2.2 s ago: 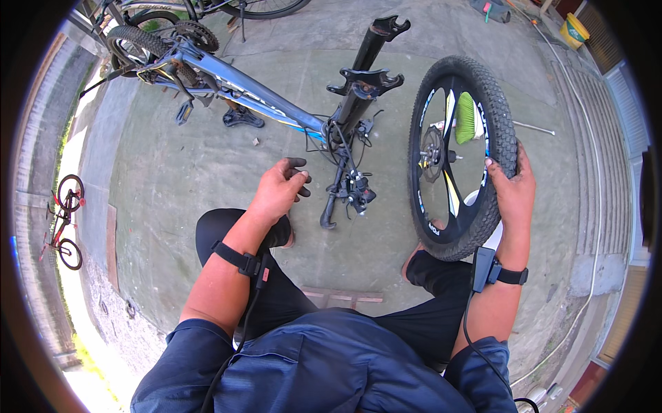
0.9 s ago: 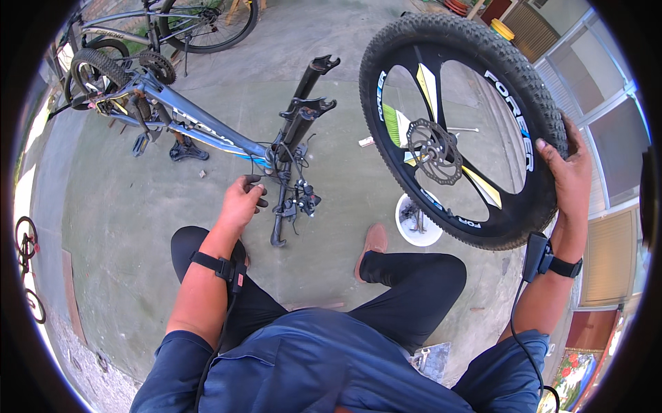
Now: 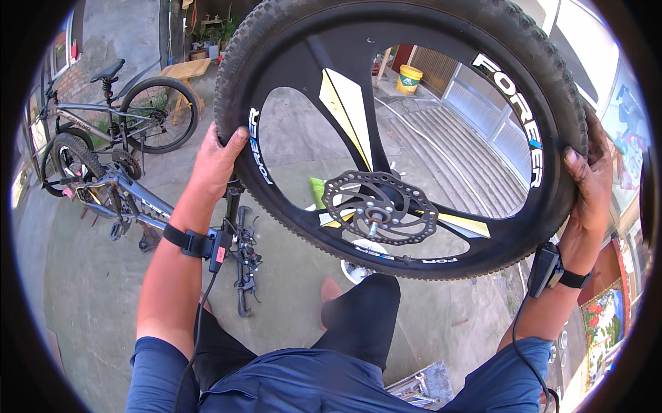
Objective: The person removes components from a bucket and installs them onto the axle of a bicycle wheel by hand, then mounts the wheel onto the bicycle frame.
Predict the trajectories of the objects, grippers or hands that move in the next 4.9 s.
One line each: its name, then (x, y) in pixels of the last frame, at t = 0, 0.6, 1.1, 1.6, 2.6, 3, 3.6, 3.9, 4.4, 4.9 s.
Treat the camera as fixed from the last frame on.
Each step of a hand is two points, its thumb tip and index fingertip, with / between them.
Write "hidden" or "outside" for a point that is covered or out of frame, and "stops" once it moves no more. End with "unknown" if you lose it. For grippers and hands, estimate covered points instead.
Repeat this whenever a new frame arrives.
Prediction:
black three-spoke bicycle wheel: (393, 160) (362, 111) (331, 82) (325, 84) (281, 118) (281, 123) (274, 136) (260, 139) stops
left hand: (246, 130)/(236, 116) (185, 74)/(183, 70) (171, 50)/(173, 46) (169, 57)/(170, 52) (163, 81)/(153, 74) (169, 80)/(156, 75) (163, 90)/(150, 86) (154, 100)/(140, 91) (142, 105)/(128, 97) (154, 96)/(138, 87)
right hand: (566, 149)/(573, 102) (519, 71)/(524, 60) unknown

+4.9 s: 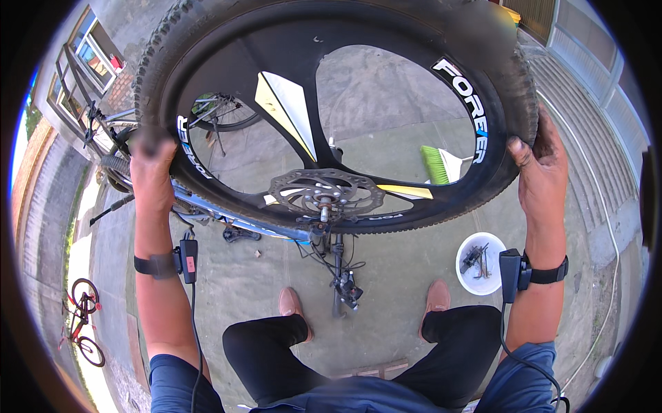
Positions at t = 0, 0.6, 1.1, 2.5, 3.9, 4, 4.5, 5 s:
black three-spoke bicycle wheel: (331, 155) (339, 156) (337, 159) (330, 156) (318, 183) stops
left hand: (169, 139)/(159, 125) (182, 128)/(169, 114) (181, 133)/(168, 118) (173, 118)/(154, 115) (331, 338)/(328, 329) (335, 343)/(329, 334) (337, 340)/(333, 334) (346, 339)/(340, 331)
right hand: (510, 141)/(526, 99) (514, 135)/(521, 105) (511, 136)/(517, 106) (530, 190)/(533, 165) (476, 291)/(477, 287) (471, 288)/(473, 284) (469, 268)/(476, 259) (469, 274)/(467, 269)

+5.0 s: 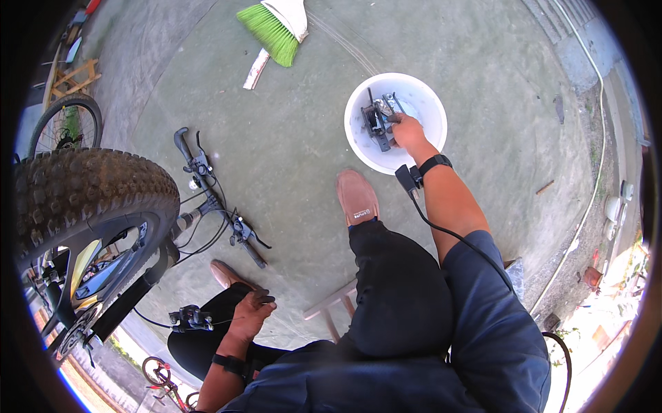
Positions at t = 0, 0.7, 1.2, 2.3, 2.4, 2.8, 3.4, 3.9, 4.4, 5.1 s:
right hand: (393, 127)/(388, 119) (398, 127)/(398, 117) (406, 116)/(413, 111) (390, 110)/(394, 106) (389, 114)/(394, 110) (390, 116)/(394, 110) (392, 118)/(397, 112) (390, 127)/(396, 117) (393, 118)/(393, 112) (395, 121)/(391, 116)

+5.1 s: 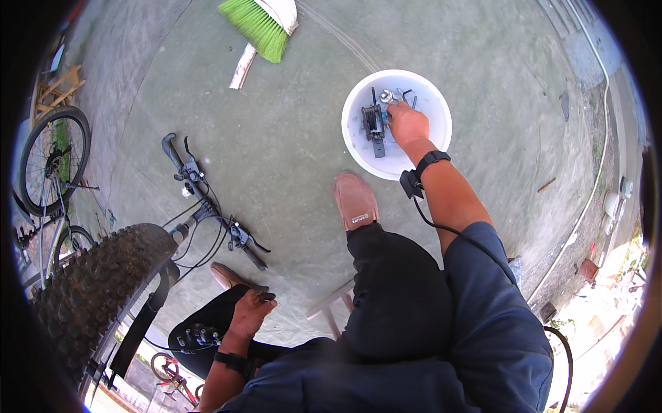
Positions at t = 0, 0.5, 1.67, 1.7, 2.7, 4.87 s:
black metal bicycle component: (373, 123) (373, 123) (373, 123) (371, 123) (416, 115) hidden
left hand: (275, 305)/(269, 291) (275, 304)/(269, 290) (275, 304)/(269, 290) (275, 304)/(269, 290) (277, 303)/(270, 289) (173, 375)/(172, 366)
right hand: (394, 117)/(390, 111) (395, 118)/(389, 113) (383, 120)/(387, 122) (381, 121)/(386, 123) (379, 123)/(382, 117) (177, 376)/(168, 361)

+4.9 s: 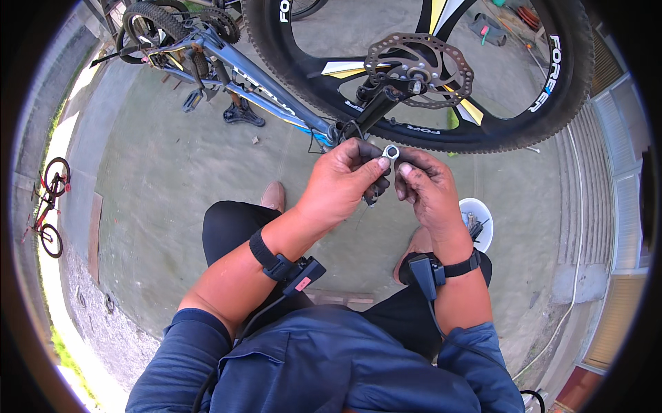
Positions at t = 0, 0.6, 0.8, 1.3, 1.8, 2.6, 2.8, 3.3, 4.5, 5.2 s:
silver tabbed axle washer: (391, 153) (407, 87) (405, 86) (408, 87) (413, 89) stops
silver tabbed axle washer: hidden hidden hidden hidden hidden hidden hidden hidden (450, 158) (452, 52)
left hand: (384, 163)/(382, 160) (399, 118)/(395, 110) (388, 114)/(384, 108) (382, 120)/(378, 114) (379, 124)/(376, 117) (376, 130)/(373, 121) (378, 131)/(376, 122) (379, 133)/(377, 125) (369, 132)/(367, 127) (388, 140)/(368, 106)
right hand: (400, 168)/(392, 156) (436, 100)/(441, 97) (434, 94)/(441, 90) (434, 99)/(439, 98) (428, 104)/(438, 101) (428, 94)/(427, 97) (430, 95)/(428, 97) (429, 97)/(428, 100) (450, 159)/(446, 152) (456, 50)/(455, 47)

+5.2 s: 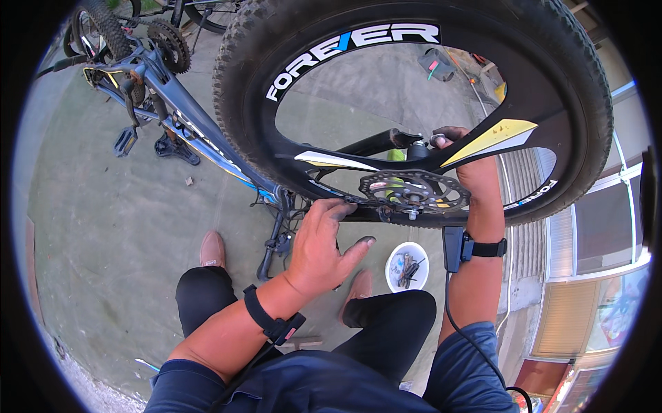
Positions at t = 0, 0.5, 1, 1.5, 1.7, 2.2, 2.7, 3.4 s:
right hand: (442, 140)/(440, 133) (430, 138)/(424, 130) (432, 145)/(422, 137) (434, 140)/(422, 137) (432, 139)/(421, 137) (433, 138)/(418, 136) (441, 142)/(421, 140) (442, 146)/(426, 136)

